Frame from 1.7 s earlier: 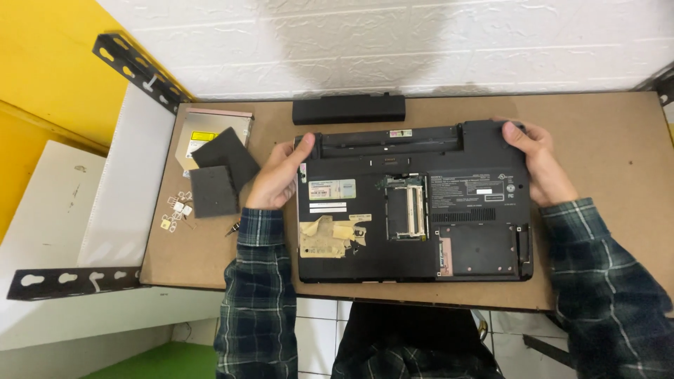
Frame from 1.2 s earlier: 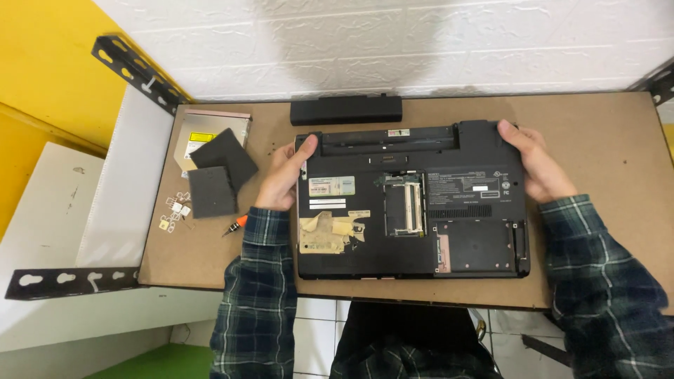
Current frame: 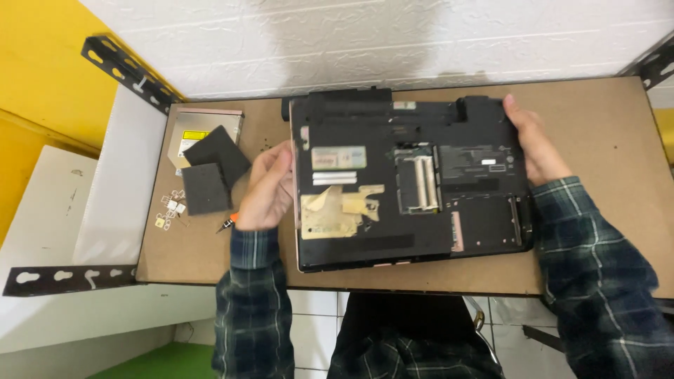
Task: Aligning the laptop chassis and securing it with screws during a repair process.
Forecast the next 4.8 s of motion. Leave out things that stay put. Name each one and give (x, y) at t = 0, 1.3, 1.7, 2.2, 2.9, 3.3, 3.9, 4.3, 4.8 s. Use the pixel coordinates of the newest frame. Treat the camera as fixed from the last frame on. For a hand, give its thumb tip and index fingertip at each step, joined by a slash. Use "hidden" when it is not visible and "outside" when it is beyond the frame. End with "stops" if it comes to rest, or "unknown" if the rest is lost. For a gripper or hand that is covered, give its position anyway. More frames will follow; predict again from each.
black and pink laptop: (413, 181) (427, 170) (406, 179) (409, 187) (415, 195) (414, 193) (422, 192) (417, 197) (417, 197)
small white square keycap: hidden (491, 272) (491, 272) (491, 272) (504, 275) (499, 277) (412, 284) (369, 262) (246, 228)
left hand: (293, 155)/(313, 146) (343, 211)/(315, 132) (331, 200)/(309, 156) (333, 196)/(316, 168) (339, 200)/(328, 177) (337, 201)/(326, 178) (352, 193)/(302, 204) (360, 212)/(326, 188) (286, 225)/(291, 228)
right hand: (507, 94)/(489, 117) (512, 91)/(499, 109) (500, 95)/(492, 114) (498, 100)/(508, 130) (502, 279)/(501, 269) (505, 280)/(502, 272) (418, 283)/(416, 281) (370, 257)/(368, 255) (359, 262)/(353, 231)

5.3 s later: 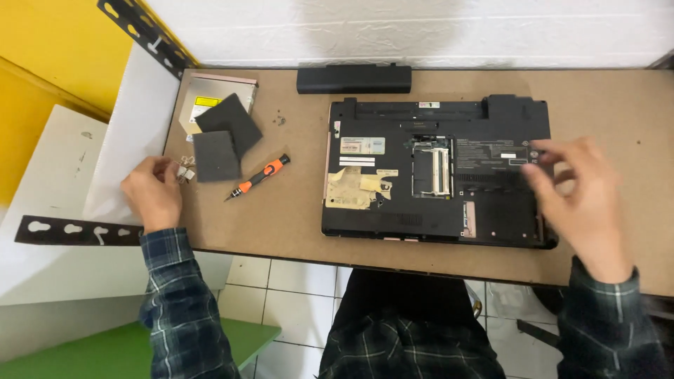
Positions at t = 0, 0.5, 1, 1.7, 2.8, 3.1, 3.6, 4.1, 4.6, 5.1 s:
black and pink laptop: (438, 172) (441, 170) (444, 168) (449, 165) (439, 166) (444, 165) (447, 165) (451, 165) (447, 163) (441, 169)
left hand: (171, 165)/(172, 164) (330, 209)/(324, 199) (334, 200)/(335, 208) (336, 204)/(348, 197) (349, 210)/(344, 195) (291, 174)/(321, 173) (327, 167)/(328, 177) (345, 135)/(349, 144) (348, 108)/(348, 135) (343, 112)/(348, 139)
right hand: (527, 173)/(531, 150) (514, 217)/(556, 178) (547, 202)/(545, 202) (574, 204)/(550, 214) (564, 208)/(532, 230) (568, 208)/(538, 231) (571, 207)/(535, 223) (572, 207)/(543, 236) (559, 212)/(539, 239) (542, 197)/(548, 224)

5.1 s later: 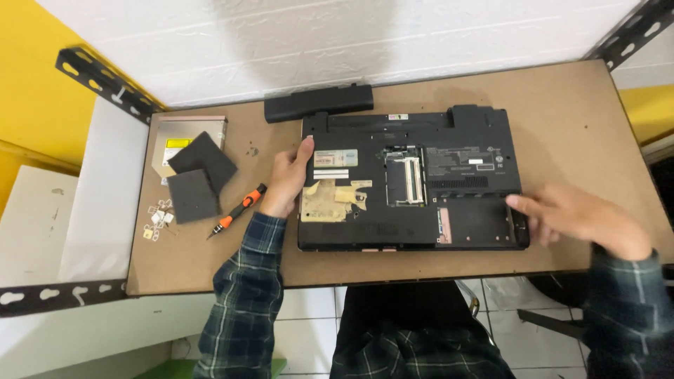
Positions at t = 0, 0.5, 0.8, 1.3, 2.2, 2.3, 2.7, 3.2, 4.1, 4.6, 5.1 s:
black and pink laptop: (412, 181) (414, 186) (413, 179) (403, 184) (405, 186) (404, 186) (405, 185) (405, 183) (405, 171) (405, 169) (410, 168)
left hand: (311, 139)/(321, 163) (312, 142)/(318, 157) (308, 142)/(317, 151) (301, 129)/(313, 146) (301, 126)/(308, 152) (306, 125)/(302, 146) (334, 144)/(311, 139) (317, 152)/(311, 139) (302, 161)/(296, 132) (297, 178)/(296, 157) (310, 215)/(287, 172)
right hand: (511, 194)/(521, 218) (475, 94)/(465, 104) (498, 96)/(477, 95) (480, 102)/(471, 96) (489, 92)/(484, 114) (485, 88)/(484, 106) (481, 86)/(496, 91) (498, 81)/(504, 85) (543, 159)/(512, 145) (551, 201)/(510, 161) (554, 190)/(521, 168)

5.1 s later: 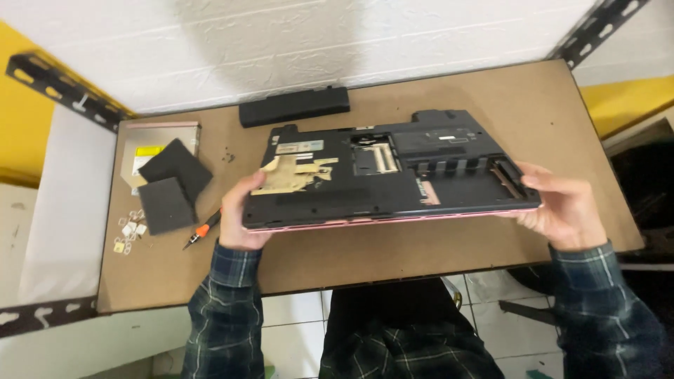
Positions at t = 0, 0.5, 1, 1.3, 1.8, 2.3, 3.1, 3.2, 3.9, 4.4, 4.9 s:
black and pink laptop: (386, 168) (402, 168) (411, 173) (411, 174) (414, 176) (415, 174) (420, 172) (418, 172) (416, 172) (415, 171) (415, 165)
left hand: (289, 219)/(263, 176) (276, 212)/(293, 177) (292, 224)/(301, 185) (297, 230)/(297, 185) (319, 274)/(268, 225) (294, 245)/(306, 236) (314, 234)/(311, 225) (315, 237)/(313, 228) (314, 241)/(308, 241) (312, 236)/(309, 241) (303, 232)/(312, 228)
right hand: (524, 186)/(493, 166) (538, 165)/(518, 172) (394, 242)/(389, 213) (375, 239)/(371, 212) (374, 218)/(372, 210) (374, 221)/(373, 210) (335, 235)/(328, 226) (340, 235)/(331, 227) (335, 246)/(331, 250) (336, 248)/(323, 256) (376, 229)/(368, 203)

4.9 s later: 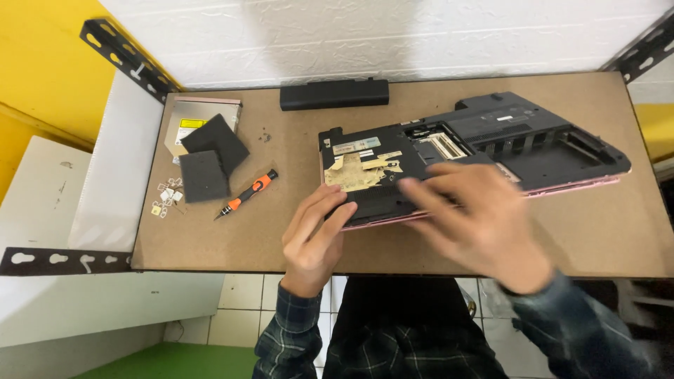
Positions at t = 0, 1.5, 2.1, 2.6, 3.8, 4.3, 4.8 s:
black and pink laptop: (463, 155) (439, 167) (427, 174) (422, 176) (420, 180) stops
left hand: (344, 208)/(355, 205) (429, 208)/(437, 199) (417, 223)/(427, 221) (426, 255)/(416, 230) (339, 122)/(334, 109) (340, 119)/(335, 107) (320, 115)/(322, 102)
right hand: (413, 216)/(411, 188) (442, 210)/(440, 207) (530, 232)/(533, 215) (521, 230)/(522, 200) (453, 109)/(461, 112) stops

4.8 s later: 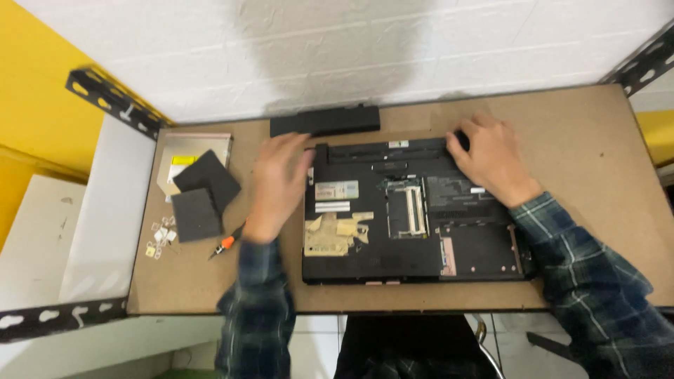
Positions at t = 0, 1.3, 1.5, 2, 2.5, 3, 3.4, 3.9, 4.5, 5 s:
tiny screw: hidden hidden hidden hidden hidden hidden hidden (259, 171) (381, 233) (400, 234)
left hand: (304, 156)/(305, 142) (255, 173)/(258, 170) (257, 176)/(260, 174) (258, 178)/(261, 176) (245, 172)/(250, 170) (253, 184)/(255, 180) (247, 178)/(248, 175) (258, 176)/(252, 156) (377, 238)/(368, 207) (394, 236)/(394, 209)
right hand: (446, 139)/(456, 138) (446, 139)/(453, 137) (447, 139)/(454, 138) (447, 139)/(454, 138) (447, 138)/(455, 137) (447, 139)/(453, 137) (447, 138)/(454, 137) (447, 139)/(454, 137) (395, 230)/(388, 224) (401, 234)/(395, 233)

